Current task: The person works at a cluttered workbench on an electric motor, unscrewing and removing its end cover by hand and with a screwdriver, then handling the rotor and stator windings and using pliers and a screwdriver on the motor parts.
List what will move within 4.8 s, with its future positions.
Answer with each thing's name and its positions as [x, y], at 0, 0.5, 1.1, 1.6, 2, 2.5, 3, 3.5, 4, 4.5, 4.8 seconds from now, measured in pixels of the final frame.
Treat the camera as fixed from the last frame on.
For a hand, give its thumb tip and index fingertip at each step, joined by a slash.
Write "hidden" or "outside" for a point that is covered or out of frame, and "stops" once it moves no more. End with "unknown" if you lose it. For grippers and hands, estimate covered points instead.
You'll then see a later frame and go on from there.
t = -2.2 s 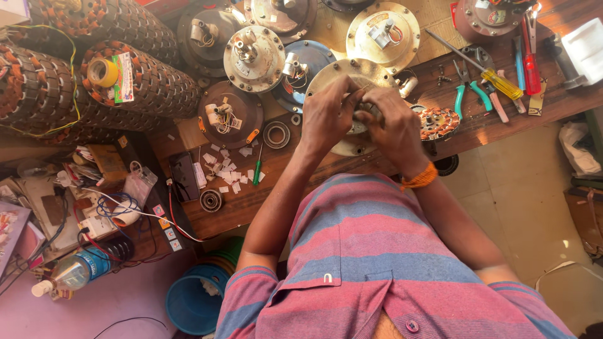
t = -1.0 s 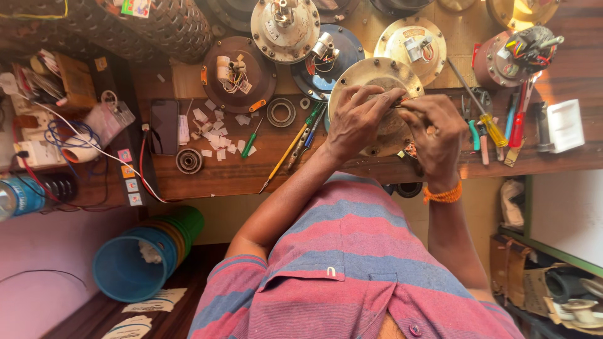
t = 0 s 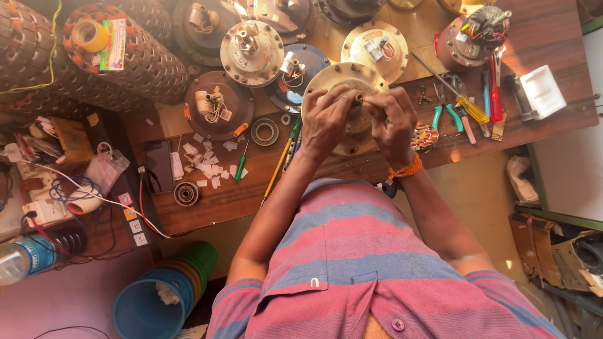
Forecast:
round metal motor end cover: [347, 108] [349, 106] [350, 108] [351, 106] [352, 108] [352, 109] [350, 108] [349, 108] [354, 103] [391, 72] [495, 97]
left hand: [347, 108]/[357, 91] [349, 114]/[360, 91] [357, 109]/[362, 91] [358, 108]/[364, 85] [348, 112]/[367, 86] [361, 110]/[366, 86] [365, 116]/[363, 88] [325, 156]/[312, 86] [328, 152]/[314, 82] [353, 138]/[339, 63] [349, 123]/[309, 39]
right hand: [366, 102]/[369, 99] [363, 129]/[363, 123] [365, 96]/[374, 89] [365, 95]/[368, 87] [377, 97]/[382, 84] [365, 106]/[376, 103] [381, 75]/[383, 80] [390, 97]/[394, 87] [393, 97]/[398, 83] [453, 78]/[433, 66] [545, 129]/[537, 104]

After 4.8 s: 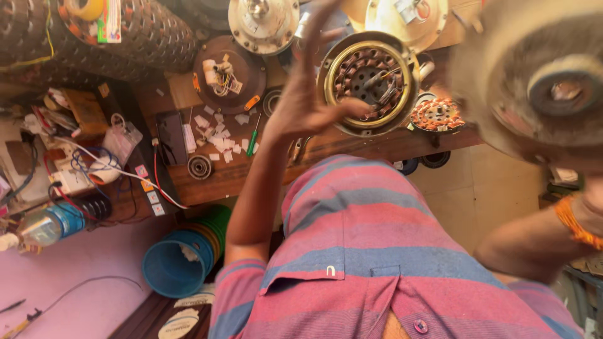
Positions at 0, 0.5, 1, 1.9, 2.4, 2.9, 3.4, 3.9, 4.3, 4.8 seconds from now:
round metal motor end cover: [542, 80] [481, 147] [439, 162] hidden hidden hidden hidden hidden hidden outside
open motor with copper-wound stator: [368, 83] [368, 83] [368, 83] [368, 83] [368, 83] [368, 83] [374, 79] [379, 81] [386, 77] [390, 78]
left hand: [361, 113]/[319, 10] [360, 160]/[380, 114] [377, 188]/[374, 133] [364, 170]/[361, 154] [372, 178]/[364, 166] [384, 105]/[372, 85] [391, 82]/[384, 68] [383, 86]/[388, 67] [391, 81]/[390, 65] [393, 88]/[386, 54]
right hand: [599, 125]/[595, 91] [451, 210]/[446, 197] [532, 215]/[518, 145] unknown

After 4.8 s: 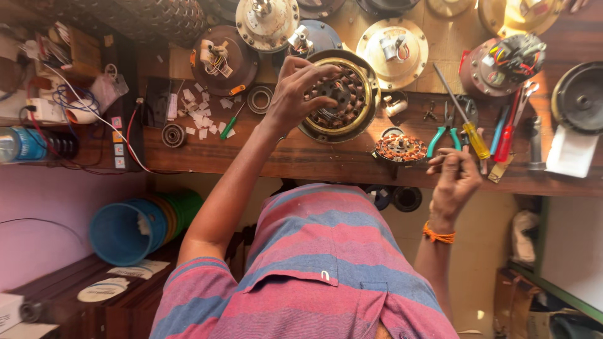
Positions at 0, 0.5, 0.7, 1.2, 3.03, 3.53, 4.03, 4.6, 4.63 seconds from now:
small green-handled screwdriver: [232, 123] [232, 123] [232, 123] [232, 123] [232, 123] [232, 123] [223, 123] [362, 162] [372, 167]
left hand: [333, 104]/[331, 72] [300, 128]/[315, 70] [293, 122]/[328, 68] [297, 119]/[327, 67] [279, 86]/[286, 90] [231, 137]/[230, 141] [223, 128]/[216, 124] [307, 159]/[312, 140] [303, 156]/[309, 139]
right hand: [450, 153]/[441, 152] [358, 135]/[364, 114] [351, 129]/[347, 81] [356, 126]/[337, 72] [483, 173]/[484, 172] [418, 191]/[416, 198] [366, 194]/[366, 190] [372, 137]/[365, 136] [379, 128]/[371, 129]

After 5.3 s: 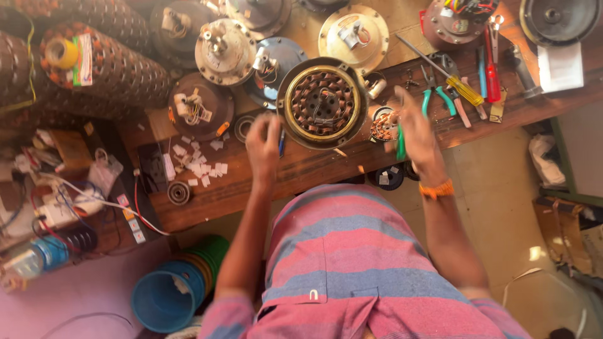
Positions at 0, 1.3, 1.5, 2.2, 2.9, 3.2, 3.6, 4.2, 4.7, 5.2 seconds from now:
brass ring: [322, 103] [322, 103] [322, 103] [322, 103] [334, 99] [334, 97] [334, 94] [325, 102] stops
small green-handled screwdriver: [400, 137] [380, 143] [380, 141] [388, 130] [376, 72] [378, 65] [377, 93] [375, 135] [378, 131] [374, 109]
open motor with copper-wound stator: [322, 103] [326, 106] [326, 106] [330, 103] [334, 99] [334, 96] [334, 94] [326, 101] [329, 100] [320, 103]
left hand: [276, 121]/[280, 122] [284, 72]/[299, 70] [287, 73]/[300, 69] [294, 80]/[292, 66] [345, 142]/[313, 86] [346, 136]/[308, 92] [336, 126]/[300, 92] [307, 45]/[319, 55] [312, 59]/[320, 52] [279, 74]/[273, 59]
right hand: [398, 115]/[388, 111] [375, 144]/[375, 128] [375, 142]/[373, 127] [396, 132]/[389, 121] [376, 75]/[380, 49] [380, 71]/[384, 46] [399, 73]/[399, 53] [373, 140]/[370, 124] [380, 136]/[374, 122] [378, 117]/[371, 103]

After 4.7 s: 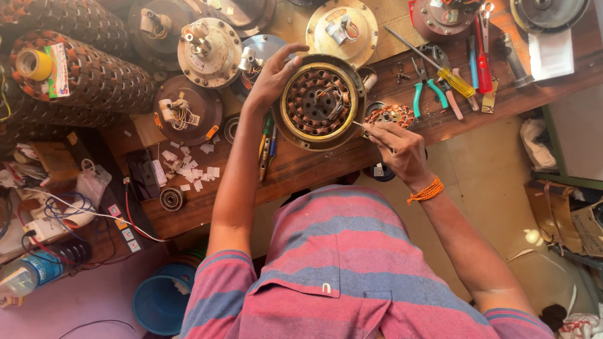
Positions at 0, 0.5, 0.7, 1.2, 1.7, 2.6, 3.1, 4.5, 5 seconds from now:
brass ring: [318, 102] [318, 102] [318, 102] [315, 108] [315, 106] [441, 157] [592, 89] [562, 35] [562, 35]
small green-handled screwdriver: [370, 132] [366, 110] [362, 104] [365, 102] [375, 104] [480, 161] [596, 91] [356, 114] [346, 113]
open motor with copper-wound stator: [318, 102] [310, 104] [308, 107] [316, 104] [315, 103] [302, 109] [302, 109] [315, 107] [318, 105]
left hand: [300, 60]/[307, 51] [266, 77]/[260, 61] [270, 90]/[265, 76] [299, 148]/[299, 86] [302, 145]/[284, 117] [390, 215]/[366, 172] [374, 186]/[366, 143] [314, 103]/[302, 97] [313, 107]/[305, 97]
right hand: [372, 137]/[365, 124] [369, 118]/[361, 104] [370, 112]/[358, 99] [371, 110]/[362, 98] [371, 111]/[365, 95] [499, 161]/[455, 149] [570, 92]/[576, 87] [349, 117]/[353, 105] [341, 115]/[344, 107]

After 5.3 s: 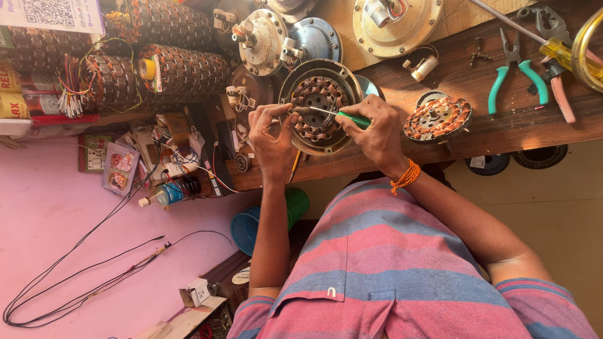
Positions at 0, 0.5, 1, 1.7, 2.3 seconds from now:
small green-handled screwdriver: [345, 117] [345, 116] [346, 119] [349, 120] [540, 82]
right hand: [338, 119]/[344, 110] [339, 119]/[345, 110] [340, 121]/[345, 112] [340, 124]/[343, 114] [531, 91]/[535, 80]

